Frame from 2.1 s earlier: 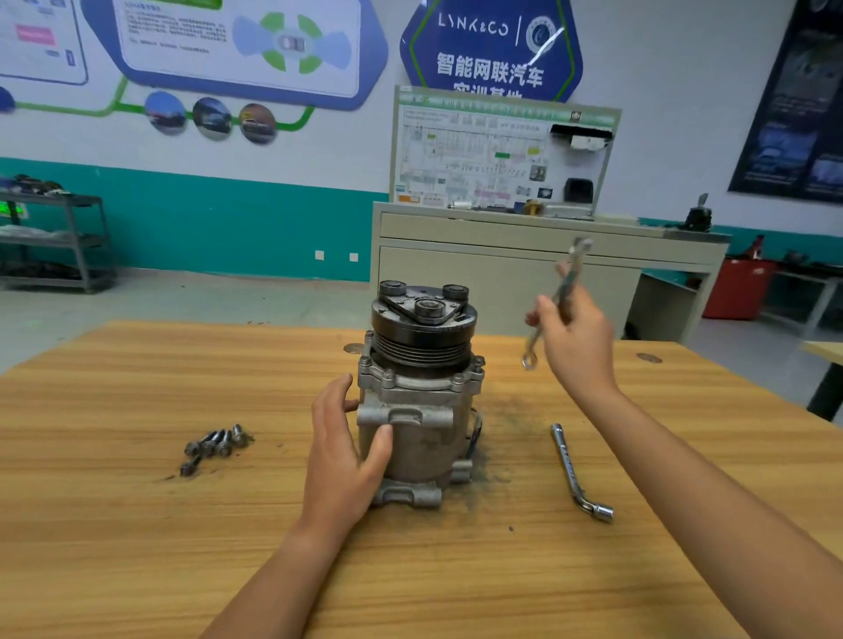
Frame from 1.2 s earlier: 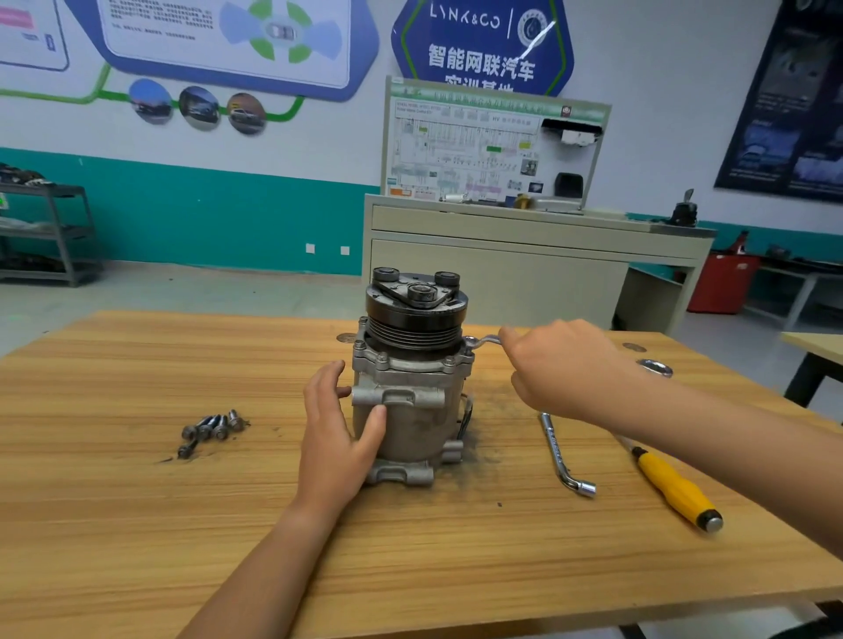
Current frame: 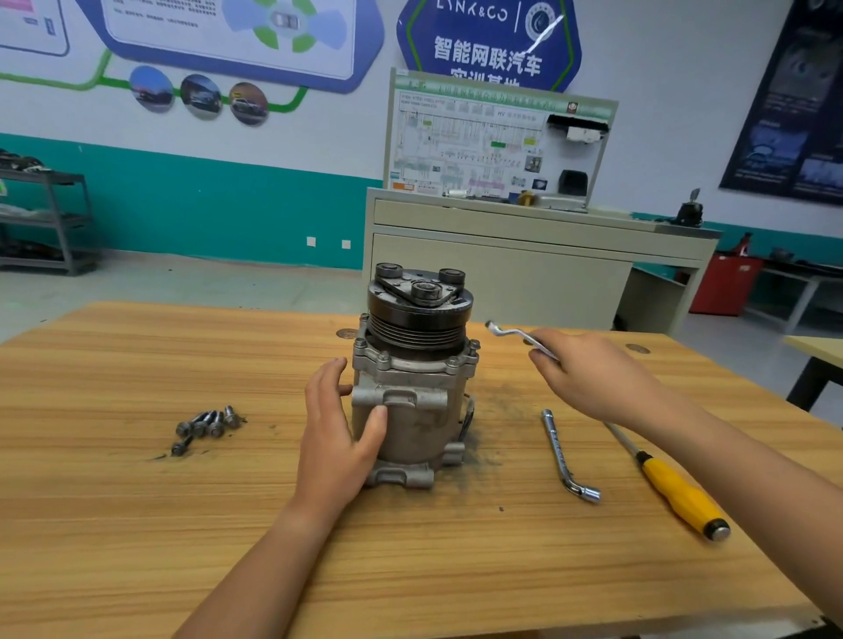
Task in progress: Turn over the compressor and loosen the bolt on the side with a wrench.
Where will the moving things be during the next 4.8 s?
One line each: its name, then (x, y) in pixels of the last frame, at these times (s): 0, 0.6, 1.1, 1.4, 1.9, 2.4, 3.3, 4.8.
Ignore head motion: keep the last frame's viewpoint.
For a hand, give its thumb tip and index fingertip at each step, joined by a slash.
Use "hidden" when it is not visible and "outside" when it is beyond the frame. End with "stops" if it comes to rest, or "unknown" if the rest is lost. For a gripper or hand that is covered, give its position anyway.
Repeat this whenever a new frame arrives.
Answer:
silver offset ring wrench: (549, 353) (536, 352) (548, 348) (548, 340) (495, 309) (546, 336) (565, 352) (555, 352)
right hand: (523, 343)/(517, 329) (526, 348)/(517, 341) (542, 351)/(521, 334) (557, 347)/(532, 326) (506, 315)/(484, 292) (539, 337)/(521, 317) (568, 353)/(553, 352) (534, 359)/(530, 364)

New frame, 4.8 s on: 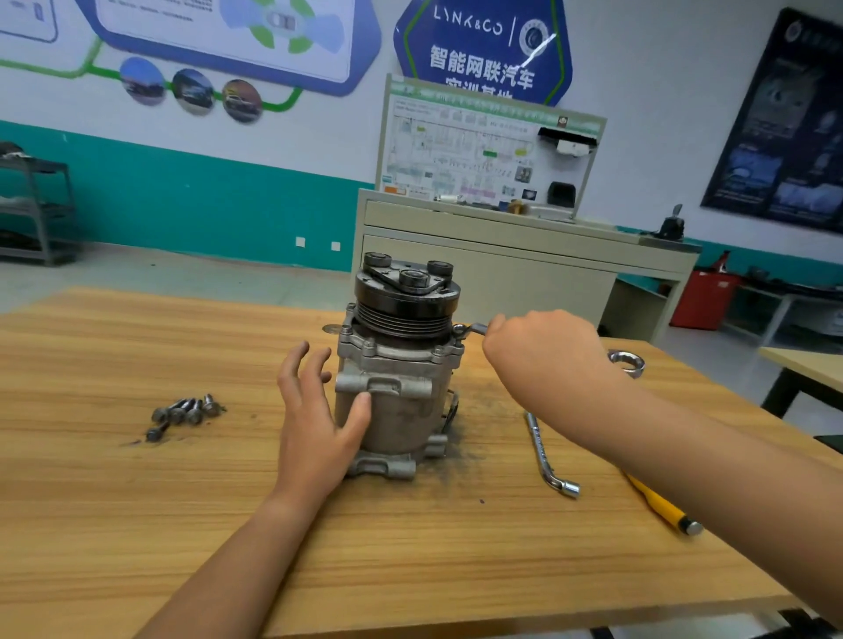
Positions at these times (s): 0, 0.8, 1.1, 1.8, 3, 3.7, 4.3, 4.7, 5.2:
silver offset ring wrench: (540, 343) (526, 331) (538, 333) (539, 334) (467, 314) (530, 351) (534, 340) (488, 312) (534, 285)
right hand: (519, 349)/(515, 354) (495, 329)/(520, 342) (507, 335)/(513, 325) (504, 339)/(516, 332) (482, 316)/(467, 302) (521, 347)/(508, 342) (512, 342)/(514, 342) (497, 311)/(486, 304) (518, 291)/(516, 281)

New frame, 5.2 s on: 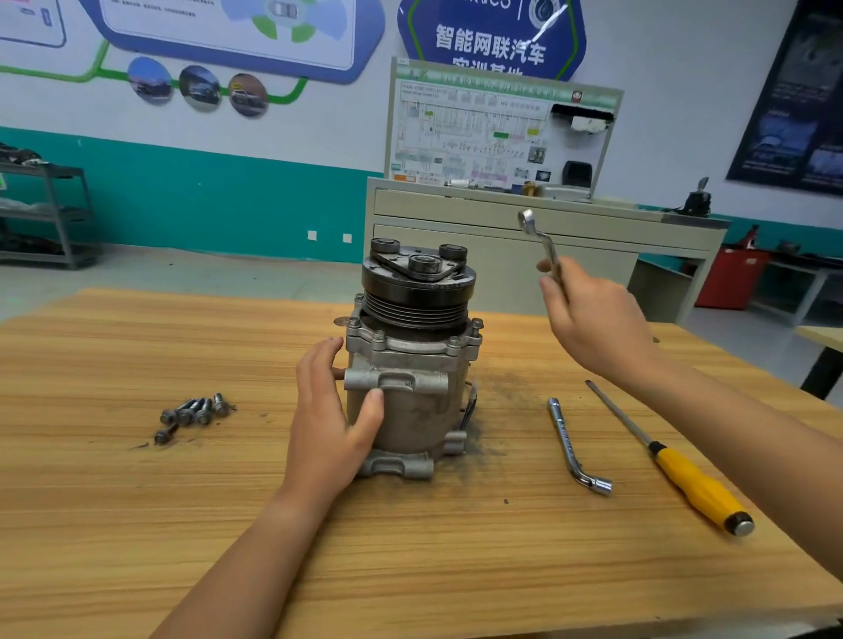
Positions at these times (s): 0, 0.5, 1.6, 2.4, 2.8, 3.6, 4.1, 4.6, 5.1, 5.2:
silver offset ring wrench: (556, 267) (546, 334) (491, 279) (543, 333) (556, 329) (496, 288) (552, 318) (566, 336) (561, 333) (554, 321)
right hand: (538, 274)/(535, 263) (539, 324)/(524, 315) (505, 283)/(475, 270) (533, 324)/(525, 321) (537, 328)/(532, 325) (506, 289)/(484, 280) (547, 317)/(532, 303) (552, 337)/(525, 319) (544, 333)/(513, 312) (538, 322)/(517, 309)

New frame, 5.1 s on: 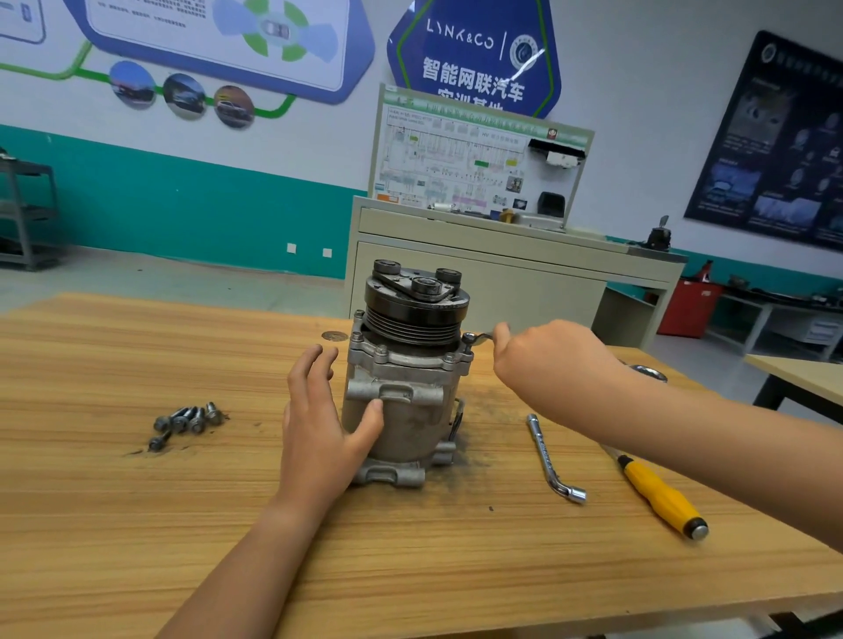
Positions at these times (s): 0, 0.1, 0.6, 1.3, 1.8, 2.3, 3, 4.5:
silver offset ring wrench: (547, 353) (541, 342) (520, 318) (529, 344) (554, 358) (542, 333) (545, 284) (531, 336)
right hand: (532, 353)/(504, 333) (527, 343)/(507, 330) (530, 326)/(499, 305) (502, 336)/(491, 337) (523, 347)/(500, 332) (523, 332)/(491, 316) (531, 280)/(529, 256) (497, 334)/(514, 339)

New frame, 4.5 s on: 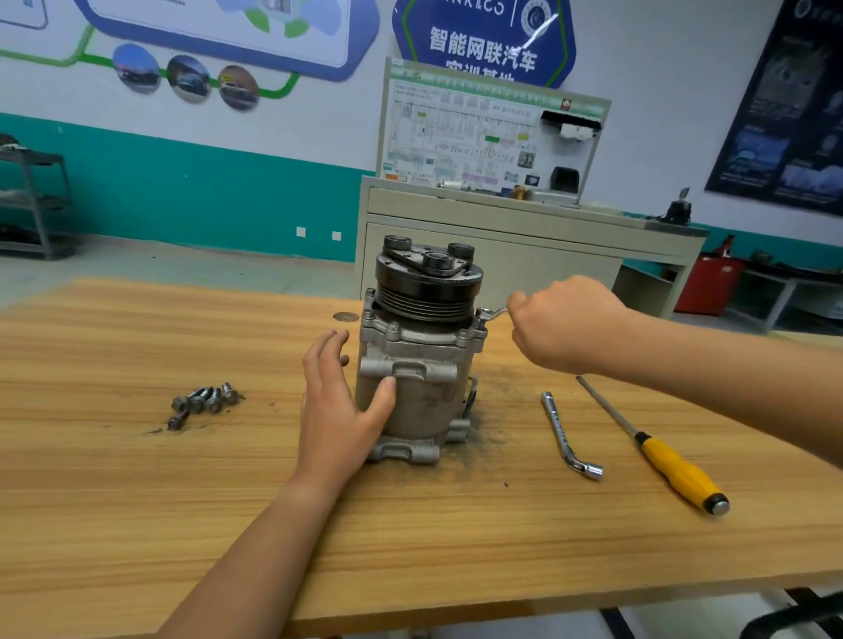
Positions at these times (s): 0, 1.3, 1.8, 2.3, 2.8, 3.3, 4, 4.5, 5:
silver offset ring wrench: (547, 311) (573, 314) (575, 320) (508, 285) (539, 382) (558, 403) (546, 399) (549, 368) (556, 344)
left hand: (391, 376)/(348, 323) (388, 378)/(346, 327) (388, 378)/(346, 327) (389, 381)/(345, 327) (442, 321)/(440, 298) (495, 306)/(497, 305) (498, 313)/(495, 307) (347, 349)/(329, 320) (344, 363)/(322, 326)
right hand: (512, 310)/(529, 314) (529, 301)/(532, 316) (518, 313)/(525, 322) (501, 284)/(488, 265) (521, 365)/(513, 376) (538, 394)/(535, 418) (528, 396)/(517, 418) (529, 359)/(510, 316) (538, 333)/(519, 327)

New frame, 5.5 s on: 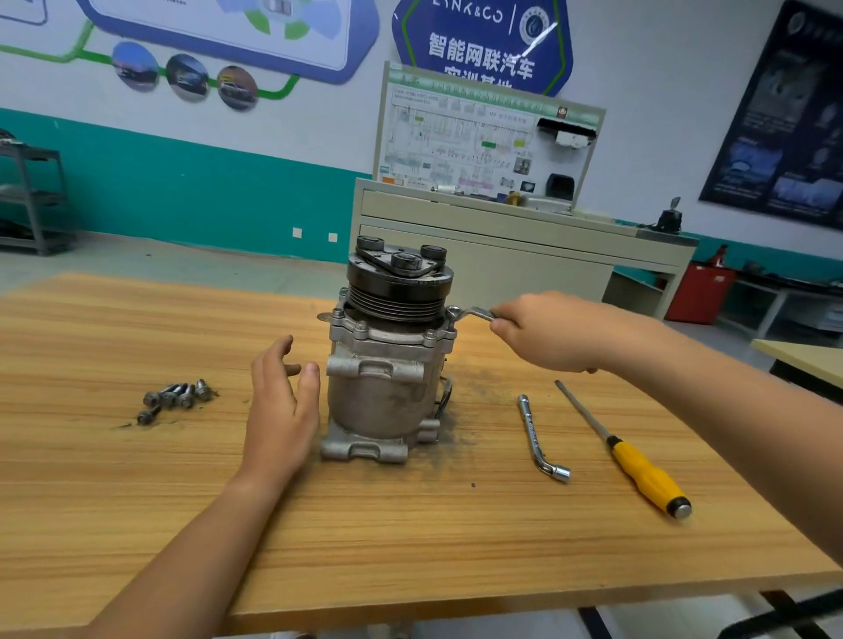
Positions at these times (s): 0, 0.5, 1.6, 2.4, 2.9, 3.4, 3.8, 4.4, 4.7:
silver offset ring wrench: (514, 323) (525, 313) (529, 312) (518, 305) (517, 278) (523, 383) (493, 389) (479, 394) (482, 392)
small dark bolt: (453, 315) (451, 317) (452, 319) (452, 318) (450, 317) (450, 317) (393, 292) (294, 248) (107, 428)
left hand: (310, 362)/(292, 329) (320, 366)/(305, 333) (310, 361)/(293, 336) (312, 362)/(299, 330) (313, 363)/(300, 330) (347, 376)/(334, 323) (437, 322)/(462, 313) (293, 253)/(303, 244) (107, 435)/(113, 425)
right hand: (482, 315)/(487, 327) (501, 316)/(514, 313) (530, 316)/(527, 326) (524, 306)/(511, 306) (503, 273)/(499, 267) (505, 374)/(498, 386) (478, 388)/(469, 411) (466, 391)/(458, 419) (468, 390)/(459, 416)

